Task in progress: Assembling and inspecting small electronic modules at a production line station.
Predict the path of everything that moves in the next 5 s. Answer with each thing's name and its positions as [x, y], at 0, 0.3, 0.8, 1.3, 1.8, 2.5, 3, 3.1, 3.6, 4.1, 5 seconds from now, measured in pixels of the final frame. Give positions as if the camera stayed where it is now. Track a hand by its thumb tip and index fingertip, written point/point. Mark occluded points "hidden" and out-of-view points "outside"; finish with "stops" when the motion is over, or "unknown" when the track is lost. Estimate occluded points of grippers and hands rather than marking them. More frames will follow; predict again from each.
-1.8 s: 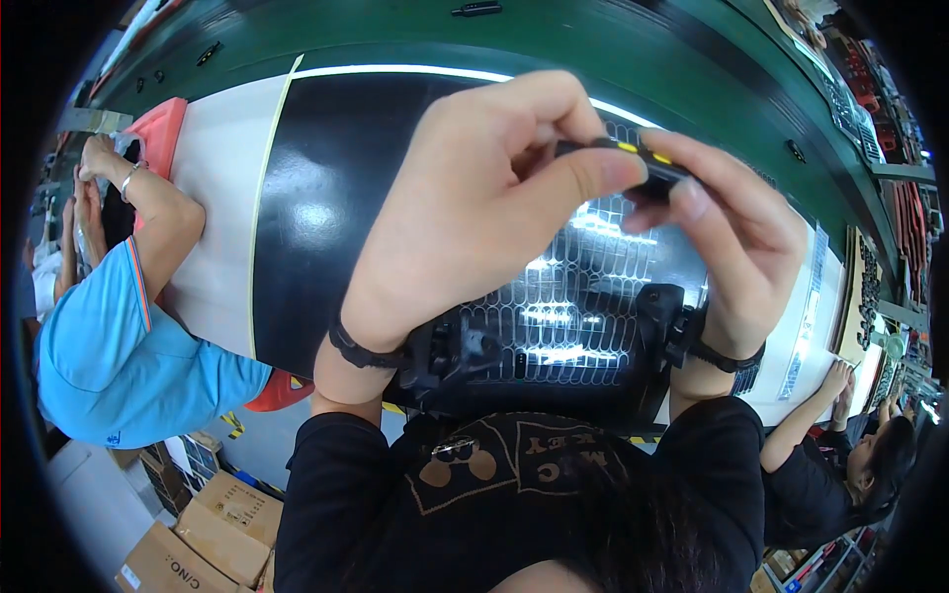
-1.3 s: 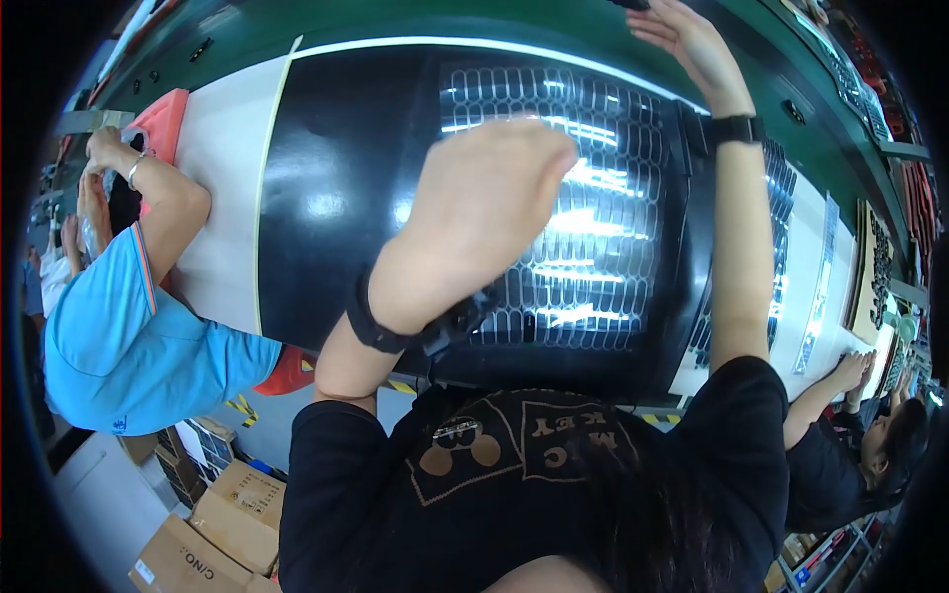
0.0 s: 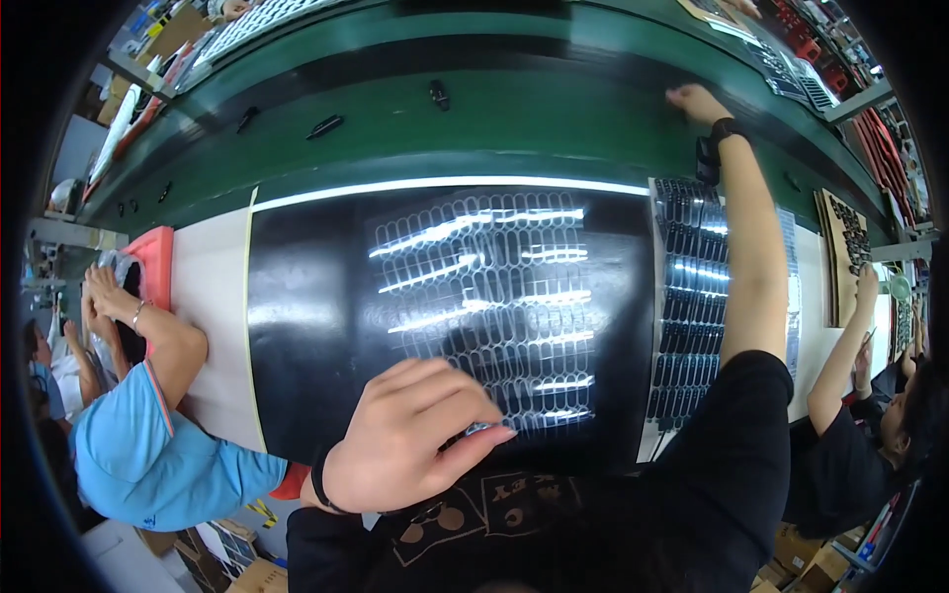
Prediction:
small black electronic module: hidden [561, 84] [474, 293] [496, 330] [501, 314] [476, 155] [437, 149] stops
empty clear backing sheet: [489, 304] [489, 304] [489, 304] [489, 304] [489, 304] [489, 304] [479, 350] [463, 386] [424, 473] [396, 449] hidden
black oval cover with green tab: [483, 428] [484, 340] [453, 368] [485, 355] [490, 334] hidden hidden hidden hidden hidden hidden
left hand: [501, 435]/[485, 419] [469, 355]/[449, 341] [412, 360]/[377, 356] [434, 350]/[398, 363] [434, 317]/[410, 314] [426, 239]/[401, 198] [411, 485]/[412, 494] [419, 491]/[422, 501] [408, 476]/[418, 458] [397, 464]/[399, 457] [407, 434]/[410, 438]
right hand: [665, 99]/[671, 96] [548, 85]/[538, 79] [475, 335]/[452, 280] [495, 368]/[474, 318] [497, 352]/[475, 297] [483, 158]/[467, 144] [535, 301]/[536, 229] [513, 342]/[501, 267] [430, 432]/[396, 372] [514, 398]/[498, 333] [729, 382]/[754, 342]

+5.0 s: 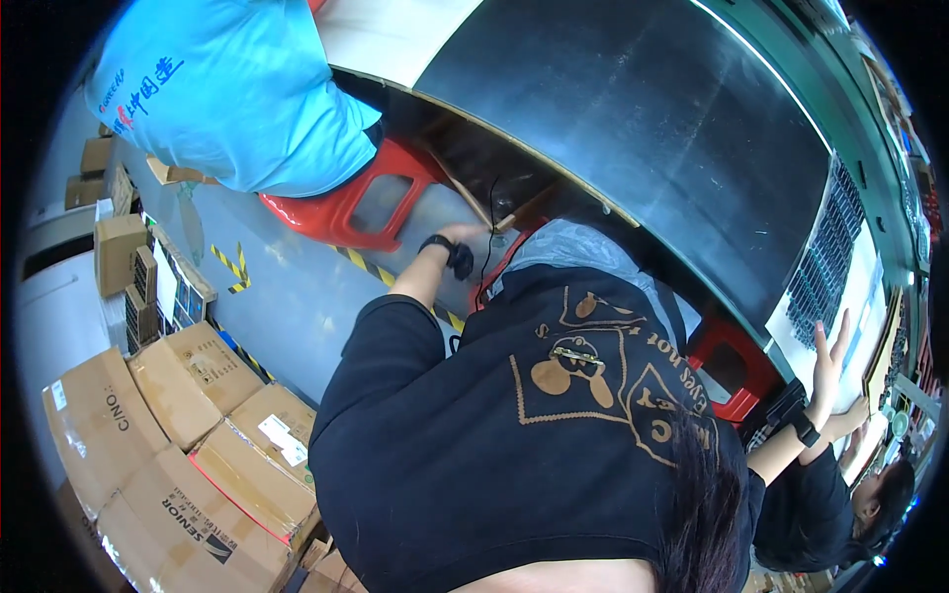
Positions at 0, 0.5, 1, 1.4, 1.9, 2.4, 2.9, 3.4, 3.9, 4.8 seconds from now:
small black electronic module: hidden hidden hidden hidden hidden [887, 144] [887, 144] [887, 144] [887, 144] [834, 73]
clear sheet of black oval covers: [827, 252] [827, 252] [827, 252] [827, 252] [827, 252] [813, 248] [785, 200] [744, 147] [738, 134] [738, 134]
thin black cable: [492, 208] [495, 243] [466, 231] [423, 253] [345, 264] hidden hidden hidden hidden hidden
left hand: [486, 221]/[477, 233] [494, 258]/[500, 263] [477, 163]/[492, 147] [429, 163]/[453, 143] [311, 314]/[314, 308] [575, 212]/[600, 171] [784, 205]/[776, 199] [755, 162]/[759, 153] [758, 184]/[757, 179] [745, 186]/[756, 187]

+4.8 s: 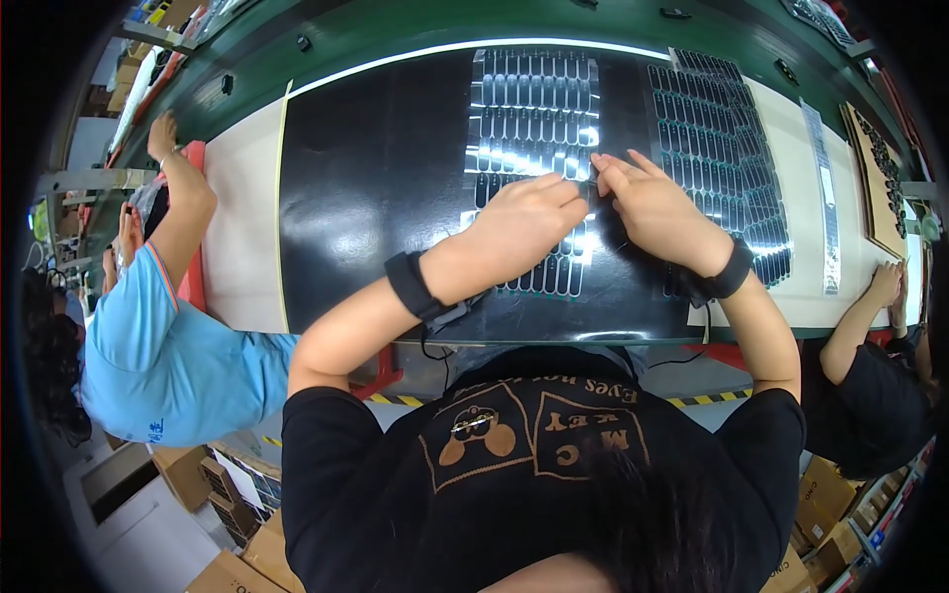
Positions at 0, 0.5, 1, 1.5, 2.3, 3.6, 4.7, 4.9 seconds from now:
small black electronic module: [675, 13] [675, 13] [675, 13] [675, 13] [675, 13] hidden [491, 11] [497, 11]
black oval cover with green tab: hidden [505, 14] [462, 36] [523, 30] [524, 31] hidden hidden hidden
black oval cover with green tab: hidden outside outside outside outside [431, 2] [498, 14] [506, 14]
left hand: [564, 228]/[576, 217] [482, 27]/outside [424, 42]/outside [475, 30]/outside [490, 35]/outside [450, 57]/[433, 15] [450, 10]/[436, 18] [456, 15]/[443, 24]
right hand: [622, 200]/[598, 164] outside outside [528, 80]/[537, 17] [527, 87]/[532, 19] outside [510, 51]/[503, 0] [518, 50]/[513, 0]

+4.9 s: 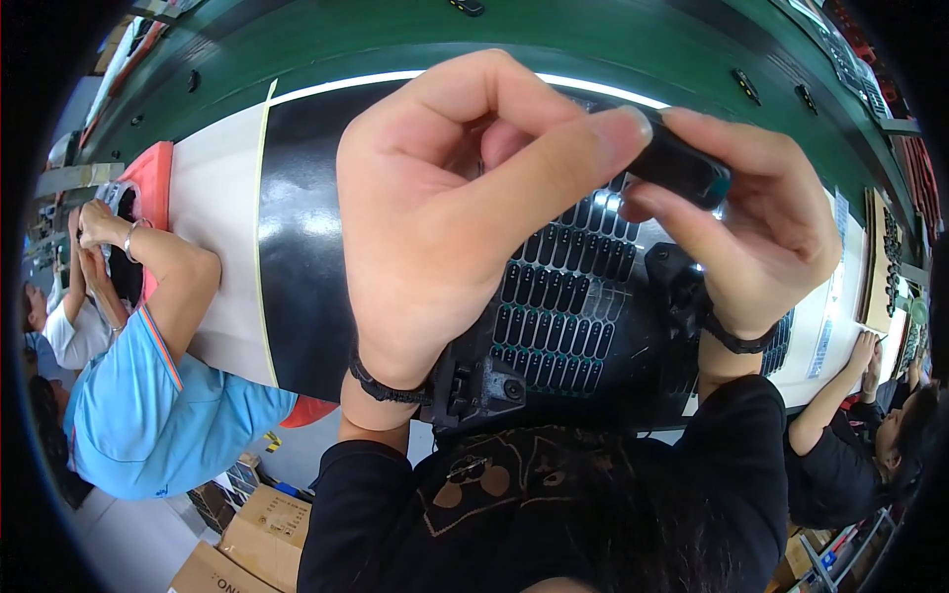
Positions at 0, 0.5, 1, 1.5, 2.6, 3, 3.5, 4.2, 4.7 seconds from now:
small black electronic module: [667, 159] [676, 190] [684, 232] [629, 185] [375, 1] stops
small black electronic module: [746, 86] [746, 86] [746, 86] [746, 86] [675, 71] [662, 161] [668, 195] [691, 176] [703, 180]
black oval cover with green tab: [675, 166] [684, 191] [693, 219] hidden hidden hidden hidden hidden hidden
black oval cover with green tab: hidden hidden hidden hidden [601, 157] [665, 223] [671, 212] [693, 187] [706, 194]
left hand: [605, 142]/[580, 157] [612, 168]/[593, 174] [633, 185]/[608, 194] [628, 180]/[604, 157] [587, 173]/[592, 86] [612, 214]/[598, 101] [594, 202]/[581, 99] [612, 197]/[590, 59] [625, 185]/[596, 76]
right hand: [648, 196]/[678, 123] [658, 214]/[689, 146] [669, 244]/[693, 182] [682, 191]/[665, 141] [643, 78]/[638, 56] [648, 204]/[662, 133] [645, 233]/[668, 155] [654, 215]/[682, 130] [672, 221]/[692, 138]

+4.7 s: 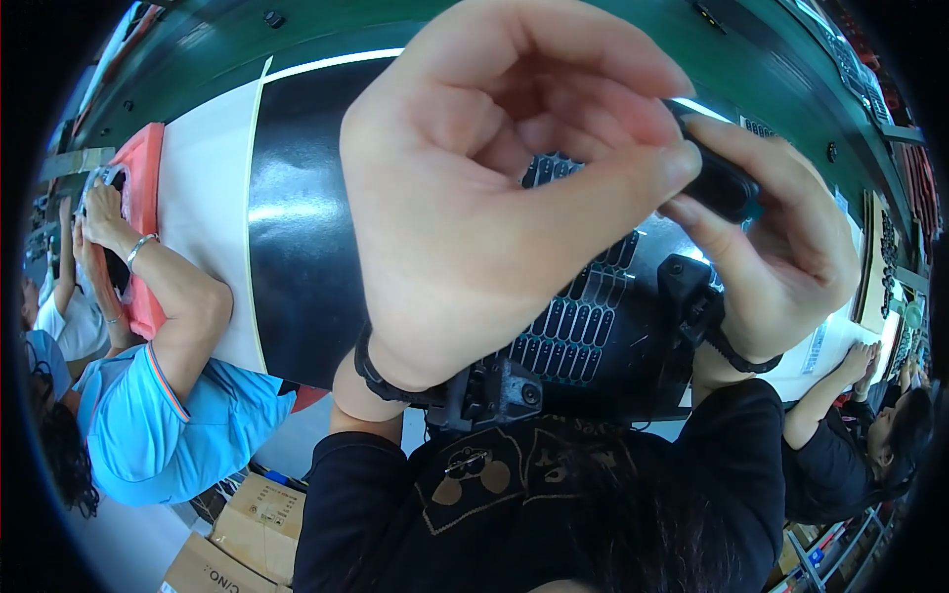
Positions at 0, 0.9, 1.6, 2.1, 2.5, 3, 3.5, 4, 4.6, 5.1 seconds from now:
small black electronic module: [709, 170] [709, 183] outside stops
small black electronic module: [709, 18] [709, 18] [709, 18] [709, 18] [709, 18] [709, 18] [709, 18] outside [907, 459] [771, 264]
black oval cover with green tab: hidden hidden hidden hidden hidden hidden hidden [562, 192] [679, 249] [694, 208]
black oval cover with green tab: hidden hidden hidden hidden hidden hidden hidden [630, 91] [710, 69] [693, 9]
left hand: [632, 171]/[609, 60] [660, 182]/[662, 142] [626, 148]/[621, 122] [624, 232]/[633, 224] [619, 243]/[625, 232] [639, 257]/[639, 254] [662, 310]/[693, 304] [538, 207]/[576, 101] [614, 235]/[587, 14] [630, 194]/outside
right hand: [676, 209]/[701, 128] [689, 222]/[707, 149] outside [662, 182]/[677, 153] [662, 183]/[674, 161] [659, 171]/[676, 155] [658, 96]/[662, 74] outside [708, 134]/[699, 73] [665, 226]/[693, 148]

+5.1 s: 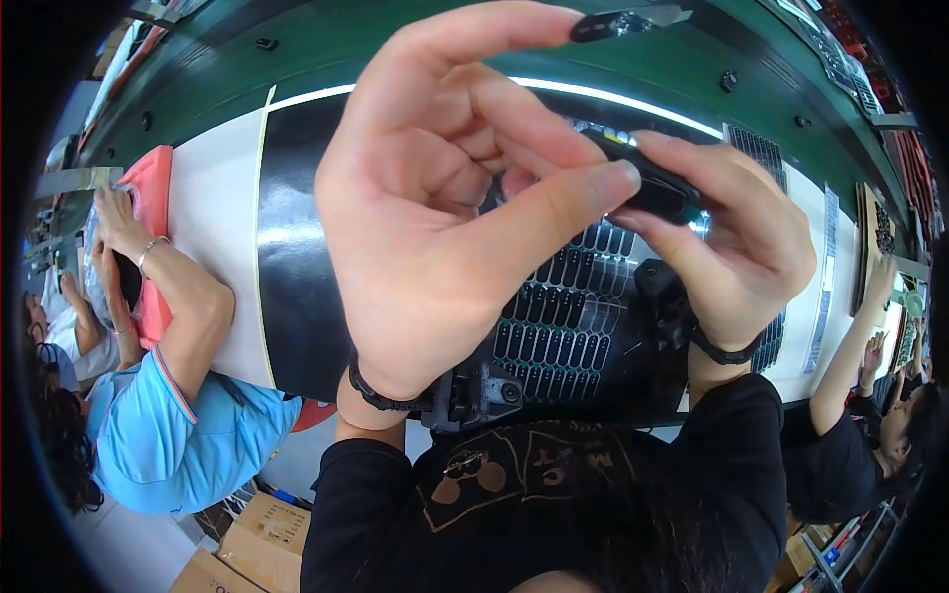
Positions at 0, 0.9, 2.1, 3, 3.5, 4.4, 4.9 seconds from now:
small black electronic module: [644, 178] [589, 175] [556, 16] stops
small black electronic module: [728, 82] [728, 82] hidden [628, 153] [637, 167] [662, 187] [652, 189]
black oval cover with green tab: [652, 196] [630, 188] hidden hidden hidden hidden hidden
black oval cover with green tab: [626, 22] hidden [521, 116] [635, 163] [646, 178] [670, 199] [661, 204]
left hand: [591, 187]/[511, 14] [589, 175]/[568, 47] [515, 131]/[494, 102] [557, 132]/[530, 152] [563, 151]/[530, 164] [605, 163]/[571, 179] [603, 166]/[563, 173]
right hand: [635, 220]/[650, 145] [626, 221]/[635, 156] [664, 52]/[652, 30] [618, 198]/[633, 112] [633, 209]/[644, 131] [655, 226]/[673, 147] [654, 225]/[672, 158]

